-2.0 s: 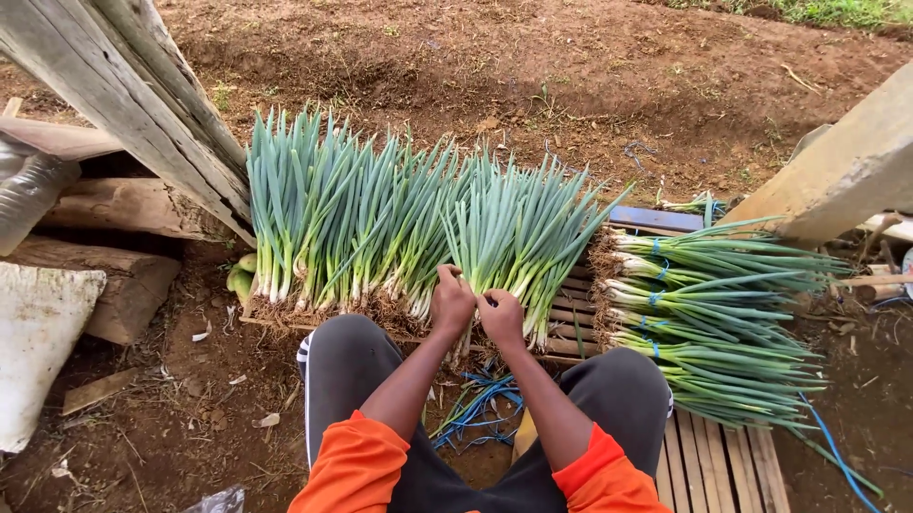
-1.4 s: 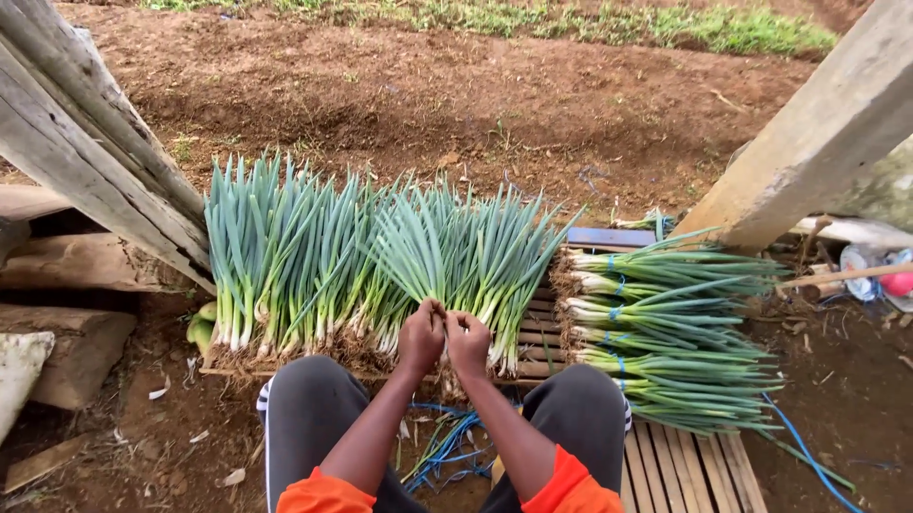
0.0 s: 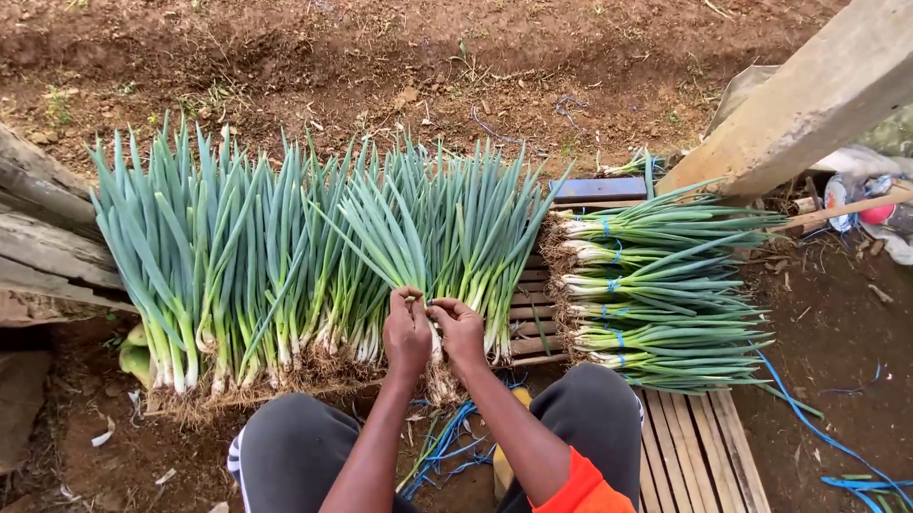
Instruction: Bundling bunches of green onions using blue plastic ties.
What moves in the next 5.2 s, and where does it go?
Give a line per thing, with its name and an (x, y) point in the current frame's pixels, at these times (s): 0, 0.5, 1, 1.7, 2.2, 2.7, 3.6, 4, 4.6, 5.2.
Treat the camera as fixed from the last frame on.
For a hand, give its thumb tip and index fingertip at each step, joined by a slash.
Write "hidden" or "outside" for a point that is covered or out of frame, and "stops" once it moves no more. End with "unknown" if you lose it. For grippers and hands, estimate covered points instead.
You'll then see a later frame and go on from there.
bunch of green onions: (398, 259) (405, 252) (409, 256) (418, 280) stops
blue plastic tie: hidden hidden hidden (400, 306) (422, 308) (442, 310) (441, 309) (440, 313) (441, 309) (441, 305)
left hand: (418, 300)/(421, 297) (426, 299)/(429, 298) (423, 300)/(430, 296) (434, 315)/(439, 305) (432, 315)/(429, 302) (430, 330)/(432, 317) (427, 324)/(426, 324) (430, 324)/(429, 324) (426, 326)/(424, 326) (431, 328)/(432, 328)
right hand: (433, 308)/(433, 299) (434, 304)/(430, 301) (424, 310)/(421, 308) (426, 328)/(422, 327) (422, 335)/(420, 342) (433, 320)/(429, 328) (437, 319)/(432, 327) (437, 317)/(434, 328) (436, 317)/(433, 332) (440, 321)/(433, 324)

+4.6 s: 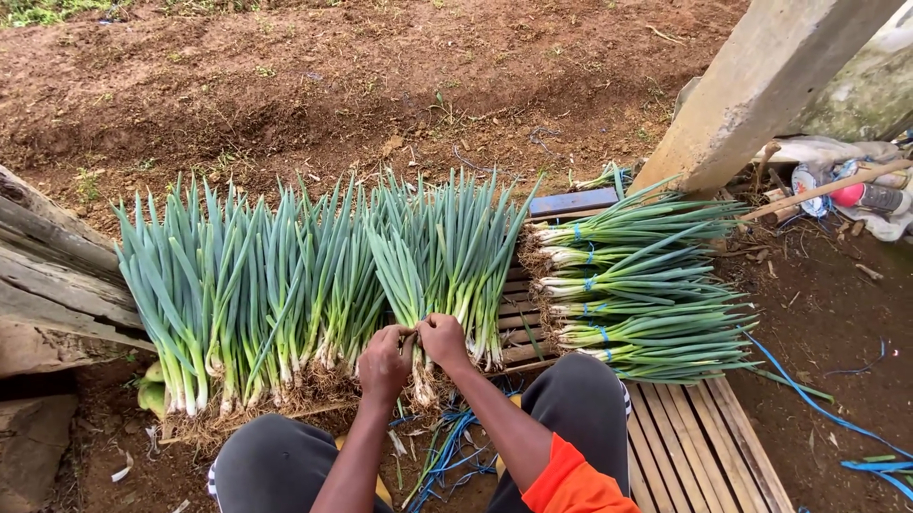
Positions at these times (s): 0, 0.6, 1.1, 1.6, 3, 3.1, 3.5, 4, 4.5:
right hand: (419, 324)/(417, 338) (421, 325)/(415, 329) (424, 327)/(413, 315) (426, 328)/(413, 319) (416, 329)/(416, 336) (420, 326)/(416, 335) (432, 322)/(418, 323) (434, 320)/(424, 321) (439, 320)/(432, 319)

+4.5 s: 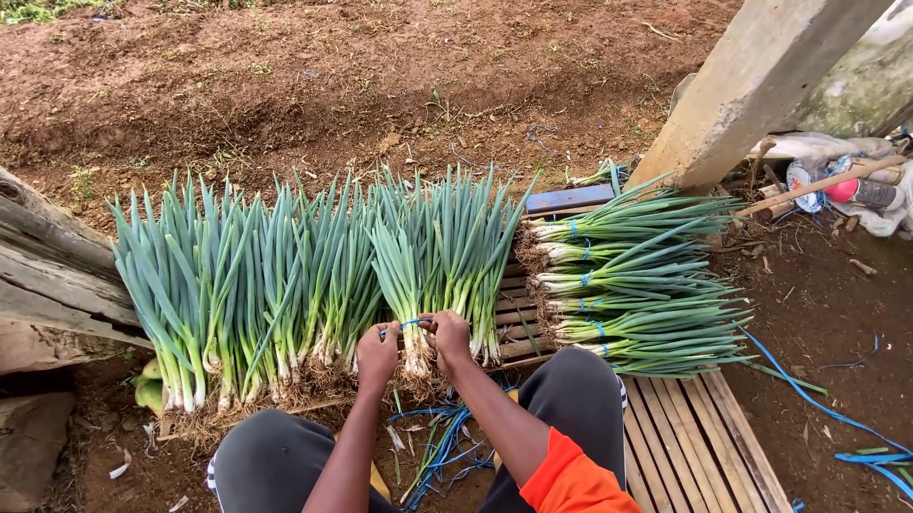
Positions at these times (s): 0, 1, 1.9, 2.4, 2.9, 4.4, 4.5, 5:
right hand: (436, 317)/(429, 316) (436, 319)/(436, 321) (418, 319)/(418, 314) (421, 321)/(414, 318) (421, 314)/(414, 312) (410, 339)/(403, 338) (411, 338)/(405, 336) (414, 328)/(410, 330)

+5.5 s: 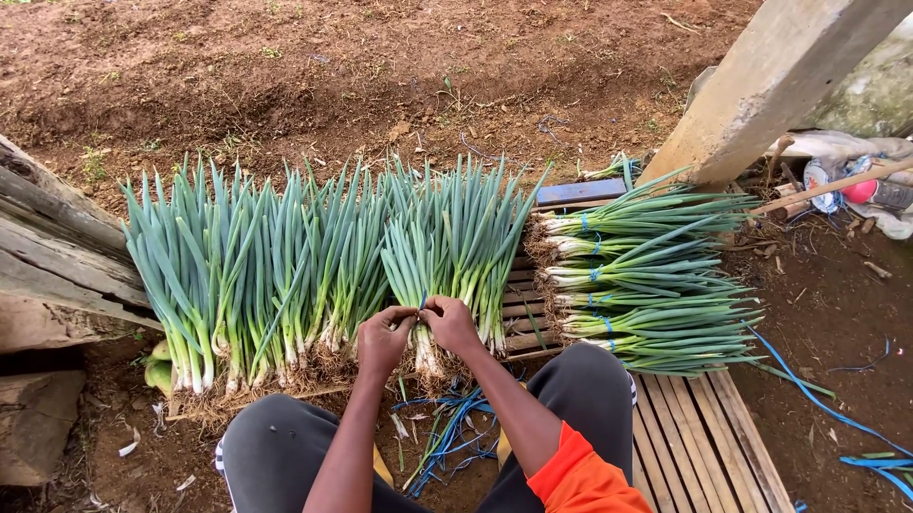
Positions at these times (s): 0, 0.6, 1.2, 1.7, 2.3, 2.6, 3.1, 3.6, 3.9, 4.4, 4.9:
left hand: (415, 320)/(417, 310) (416, 322)/(420, 314) (421, 318)/(419, 316) (423, 319)/(419, 315) (425, 319)/(423, 311) (425, 327)/(422, 314) (423, 325)/(422, 314) (421, 323)/(425, 320) (416, 321)/(419, 321) (416, 324)/(416, 327) (418, 325)/(419, 330)
right hand: (421, 315)/(419, 315) (422, 316)/(421, 315) (422, 313)/(422, 314) (424, 312)/(424, 312) (431, 310)/(426, 310) (431, 313)/(428, 313) (428, 314)/(426, 313) (429, 316)/(429, 314) (429, 323)/(435, 313) (431, 323)/(438, 318) (432, 324)/(436, 322)

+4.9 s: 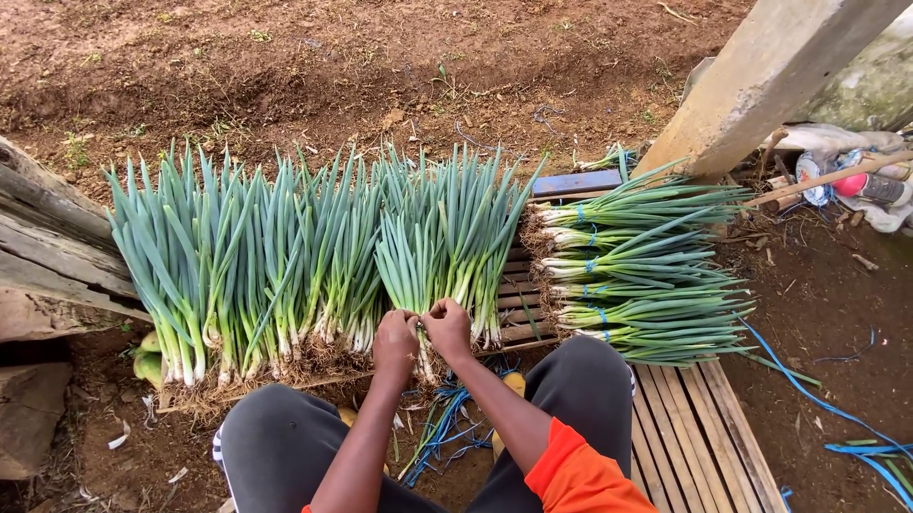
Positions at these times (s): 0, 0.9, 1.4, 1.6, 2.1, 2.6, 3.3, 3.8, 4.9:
right hand: (426, 319)/(430, 317) (428, 319)/(424, 317) (426, 320)/(424, 320) (426, 325)/(424, 323) (426, 324)/(426, 326) (431, 325)/(431, 330) (437, 327)/(445, 339) (433, 327)/(441, 339) (431, 321)/(430, 324)

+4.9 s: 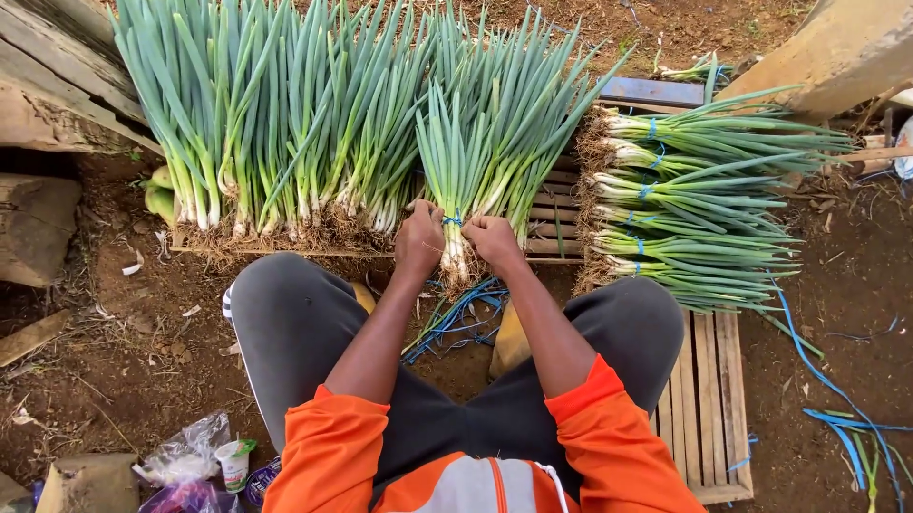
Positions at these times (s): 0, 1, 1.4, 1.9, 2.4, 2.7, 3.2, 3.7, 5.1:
bunch of green onions: (454, 174) (454, 174) (455, 175) (455, 175) (454, 174) (455, 174) (450, 173) (524, 151) (577, 145)
blue plastic tie: (452, 219) (453, 217) (452, 220) (454, 220) (451, 220) (453, 220) (446, 215) (476, 235) (500, 223)
left hand: (439, 209)/(438, 218) (440, 210)/(434, 204) (442, 214)/(439, 206) (436, 214)/(440, 219) (423, 213)/(432, 214) (424, 214)/(430, 216) (460, 215)/(441, 215) (490, 255)/(466, 220) (467, 228)/(461, 241)
right hand: (465, 230)/(463, 233) (463, 229)/(465, 226) (462, 223)/(464, 225) (468, 227)/(466, 227) (466, 229)/(463, 232) (467, 228)/(465, 230) (475, 227)/(468, 222) (493, 181)/(492, 189) (528, 173)/(537, 174)

